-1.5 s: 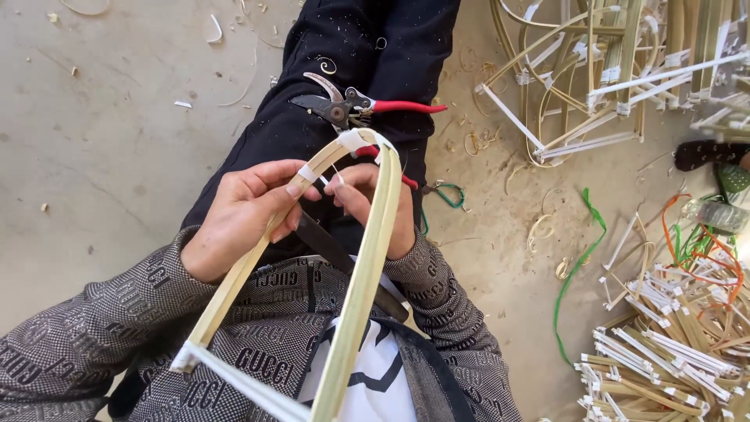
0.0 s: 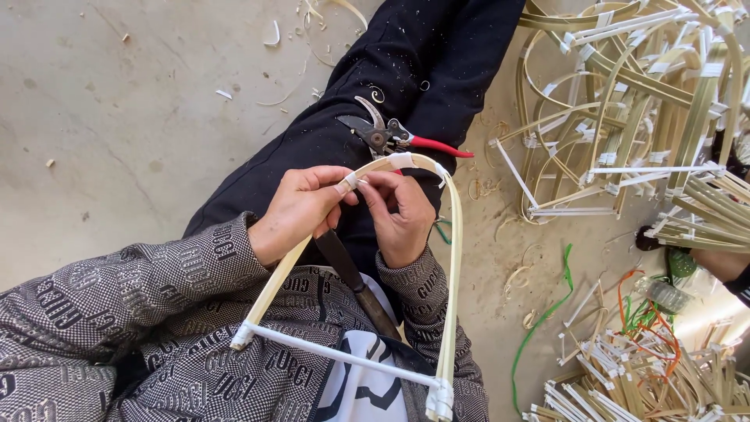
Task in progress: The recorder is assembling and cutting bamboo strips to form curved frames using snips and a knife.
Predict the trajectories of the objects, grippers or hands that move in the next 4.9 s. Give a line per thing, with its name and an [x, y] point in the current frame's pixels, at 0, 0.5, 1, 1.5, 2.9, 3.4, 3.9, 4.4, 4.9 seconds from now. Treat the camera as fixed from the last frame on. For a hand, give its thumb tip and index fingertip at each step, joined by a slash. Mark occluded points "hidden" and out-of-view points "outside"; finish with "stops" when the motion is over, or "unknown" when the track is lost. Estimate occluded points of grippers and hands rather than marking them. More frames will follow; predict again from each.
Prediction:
arched bamboo frame with white bindings: [363, 270] [358, 270] [363, 268] [357, 256] [254, 284] [285, 210] [243, 158] stops
green-handled scissors: [442, 230] [442, 230] [442, 230] [442, 230] [442, 230] [442, 230] [425, 241] [455, 256] [424, 237]
left hand: [347, 182]/[361, 182] [346, 183]/[364, 186] [337, 177]/[353, 179] [340, 179]/[358, 178] [356, 226]/[378, 226] [358, 204]/[370, 219] [347, 152]/[363, 147] [385, 178]/[405, 183] [388, 187]/[404, 191]
right hand: [364, 187]/[371, 175] [368, 186]/[370, 174] [345, 198]/[365, 177] [349, 192]/[353, 180] [372, 261]/[365, 261] [392, 263]/[391, 260] [420, 251]/[438, 237] [426, 254]/[470, 241] [402, 240]/[430, 229]

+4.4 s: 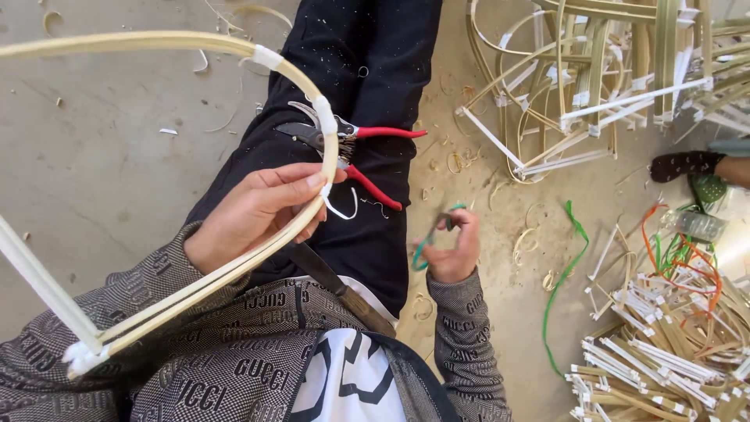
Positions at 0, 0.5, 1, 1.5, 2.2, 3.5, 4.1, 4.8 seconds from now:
arched bamboo frame with white bindings: [164, 193] [164, 195] [235, 174] [281, 145] [317, 241] [340, 223] [345, 238] [301, 277]
green-handled scissors: [436, 234] [385, 224] [427, 219] [423, 224] stops
left hand: [316, 175]/[344, 174] [325, 183]/[346, 183] [243, 139]/[253, 137] [143, 63]/[133, 7] [295, 279]/[304, 201] [285, 250]/[298, 207] [296, 265]/[311, 212] [307, 381]/[293, 367]
right hand: [410, 239]/[450, 215] [371, 232]/[393, 215] [422, 225]/[443, 215] [452, 217]/[459, 159] [361, 248]/[382, 210] [430, 245]/[429, 207] [434, 260]/[429, 221] [332, 392]/[350, 376]

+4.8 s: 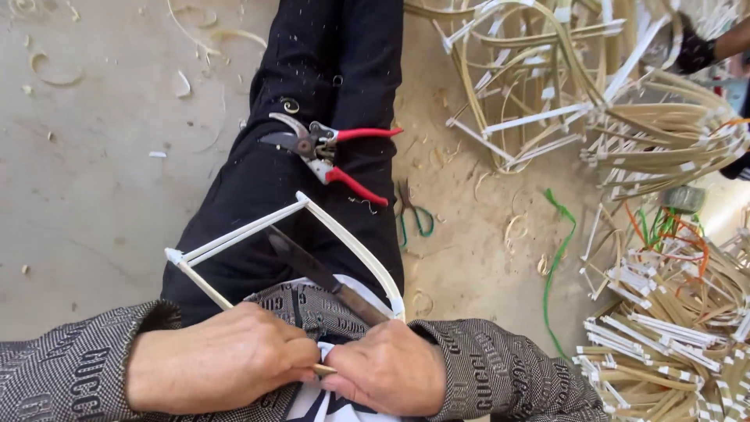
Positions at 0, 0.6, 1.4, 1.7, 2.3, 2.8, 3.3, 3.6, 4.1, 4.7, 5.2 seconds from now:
arched bamboo frame with white bindings: [293, 281] [287, 279] [326, 252] [316, 221] [292, 204] [289, 198] [289, 217] [332, 115] [345, 107] [323, 114] [310, 161]
left hand: [305, 379]/[291, 367] [284, 392]/[282, 380] [276, 286]/[295, 268] [273, 250]/[283, 206] [246, 213]/[251, 179] [249, 204]/[256, 170] [237, 225]/[245, 185] [199, 65]/[232, 9] [316, 133]/[370, 84] [234, 28]/outside outside
right hand: [330, 388]/[347, 372] [337, 404]/[351, 380] [387, 278]/[394, 227] [358, 258]/[366, 207] [348, 223]/[363, 198] [360, 225]/[365, 200] [375, 240]/[360, 237] [466, 176]/[417, 121] [396, 137]/[356, 135] [413, 157]/[376, 163] [350, 266]/[345, 261]

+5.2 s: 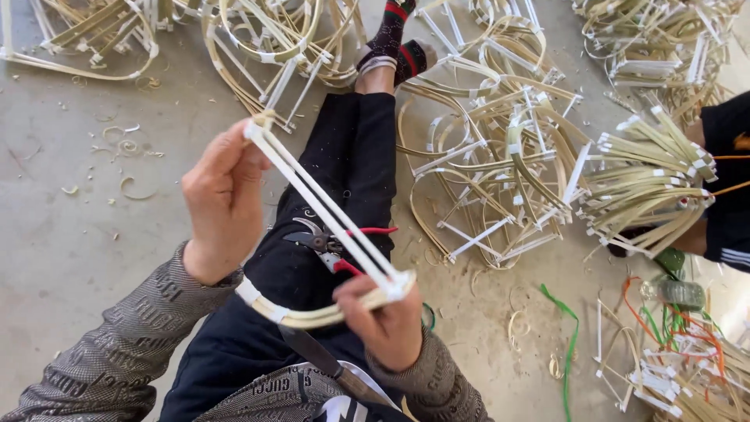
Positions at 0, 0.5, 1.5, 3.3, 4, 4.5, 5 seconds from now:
arched bamboo frame with white bindings: [316, 240] [319, 347] [294, 366] [94, 68] [94, 68] hidden hidden
arched bamboo frame with white bindings: hidden hidden hidden hidden hidden [283, 113] [282, 40]
left hand: [256, 147]/[259, 122] [331, 274]/[343, 234] [333, 285]/[355, 275] [129, 108]/[100, 86] unknown
right hand: [343, 305]/[341, 304] [344, 264]/[329, 267] [347, 273]/[365, 257] [345, 262]/[346, 241] [353, 246]/[348, 235] [378, 222]/[379, 191] [495, 208]/[484, 196]

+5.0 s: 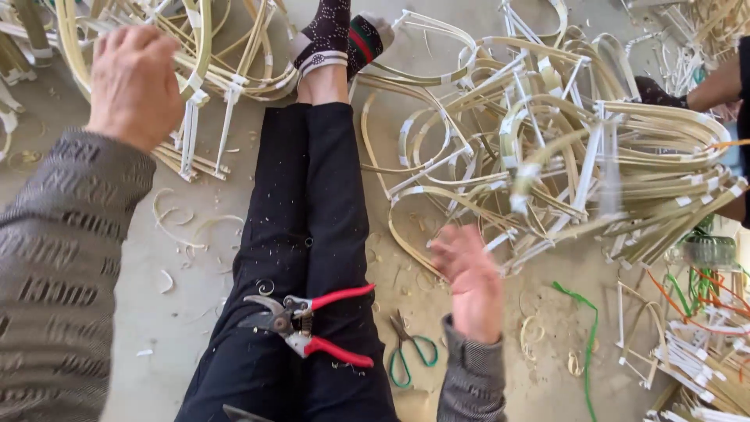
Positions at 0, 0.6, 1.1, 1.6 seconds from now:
red-handled pruning shears: [300, 325] [300, 325] [300, 325] [320, 311]
arched bamboo frame with white bindings: [141, 53] [158, 74] [67, 239] outside
tangled bunch of bamboo frames: [211, 76] [216, 87] [146, 199] [146, 199]
left hand: [165, 70]/[174, 61] [149, 106]/[152, 103] [135, 271]/[142, 243] [40, 385]/[46, 349]
right hand: [478, 258]/[463, 232] [362, 263]/[359, 245] [324, 353]/[322, 301] [332, 348]/[316, 297]

